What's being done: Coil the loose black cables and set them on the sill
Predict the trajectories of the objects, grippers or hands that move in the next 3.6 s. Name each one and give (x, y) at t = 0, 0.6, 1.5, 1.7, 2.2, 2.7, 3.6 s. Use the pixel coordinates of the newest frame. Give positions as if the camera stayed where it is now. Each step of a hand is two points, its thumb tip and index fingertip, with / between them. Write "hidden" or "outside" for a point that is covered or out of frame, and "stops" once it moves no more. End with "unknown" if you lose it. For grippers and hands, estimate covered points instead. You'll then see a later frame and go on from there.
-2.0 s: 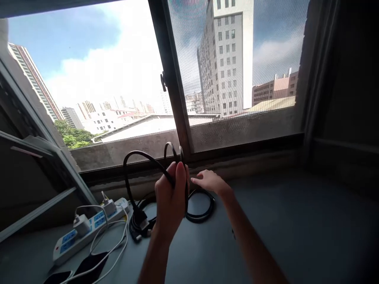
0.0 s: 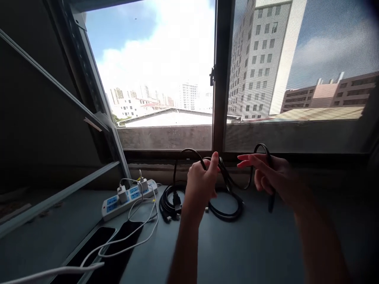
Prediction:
black HDMI cable: (225, 172) (234, 171) (221, 162) (225, 162) (220, 171) (224, 175) (223, 171)
left hand: (219, 155)/(218, 174) (228, 164)/(223, 181) (223, 155)/(227, 164) (214, 149)/(216, 165) (216, 154)/(222, 183) (218, 152)/(217, 172) (219, 158)/(211, 169)
right hand: (247, 157)/(238, 160) (246, 152)/(235, 154) (226, 164)/(226, 169) (245, 152)/(238, 152) (219, 187)/(220, 175) (234, 175)/(239, 179) (231, 173)/(228, 175)

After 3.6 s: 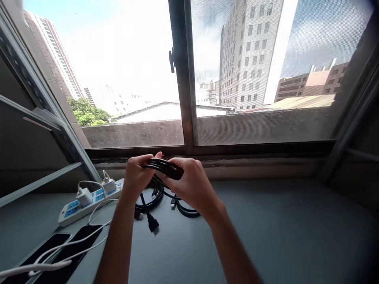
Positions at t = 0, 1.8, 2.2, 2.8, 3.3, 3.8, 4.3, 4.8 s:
black HDMI cable: (161, 174) (195, 158) (186, 152) (169, 158) (173, 169) (180, 180) (171, 183) (171, 181)
left hand: (163, 159)/(152, 172) (195, 168)/(195, 184) (179, 159)/(188, 172) (155, 158)/(158, 154) (163, 163)/(166, 160) (176, 167)/(180, 169) (168, 165)/(165, 174) (169, 163)/(163, 172)
right hand: (164, 176)/(162, 178) (179, 168)/(193, 200) (178, 164)/(198, 185) (174, 157)/(180, 156) (170, 160)/(165, 147) (185, 166)/(186, 160) (171, 170)/(193, 180) (168, 170)/(181, 178)

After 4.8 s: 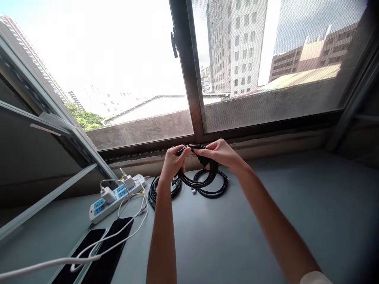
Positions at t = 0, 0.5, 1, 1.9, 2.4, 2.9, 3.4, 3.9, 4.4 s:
black HDMI cable: (197, 165) (204, 163) (194, 156) (198, 157) (200, 151) (199, 151) (204, 151) (203, 152) (196, 155)
left hand: (191, 148)/(186, 158) (197, 148)/(192, 159) (185, 142)/(183, 152) (186, 140)/(183, 156) (186, 137)/(185, 154) (182, 140)/(185, 153) (192, 145)/(189, 153) (185, 136)/(185, 158) (185, 139)/(180, 159)
right hand: (195, 154)/(206, 161) (198, 151)/(206, 158) (196, 143)/(201, 143) (197, 145)/(198, 146) (201, 139)/(202, 140) (197, 140)/(205, 148) (201, 139)/(207, 143) (202, 136)/(206, 132) (198, 141)/(199, 138)

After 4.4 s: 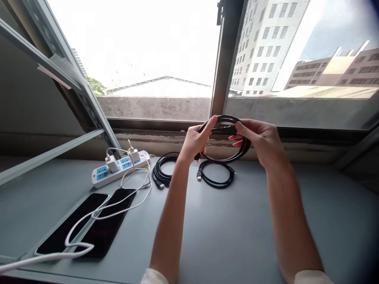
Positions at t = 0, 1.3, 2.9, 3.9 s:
black HDMI cable: (224, 139) (225, 145) (221, 167) (217, 172)
left hand: (218, 119)/(204, 140) (223, 123)/(202, 146) (216, 158)/(211, 163) (210, 165)/(206, 163)
right hand: (234, 124)/(230, 123) (231, 133)/(232, 143) (229, 160)/(225, 157) (221, 164)/(222, 162)

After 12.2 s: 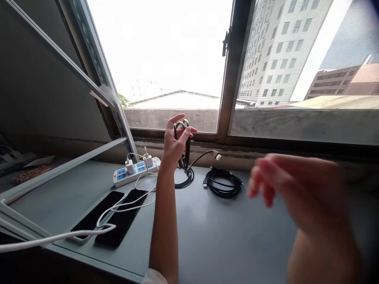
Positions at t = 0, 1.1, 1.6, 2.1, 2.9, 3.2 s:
black cable with silver plugs: (185, 148) (214, 136) (230, 137) (227, 137) (231, 130) (238, 138)
left hand: (190, 128)/(186, 116) (193, 118)/(192, 116) (179, 118)/(181, 114) (210, 126)/(204, 117) (236, 143)/(224, 169) (301, 182)/(255, 187)

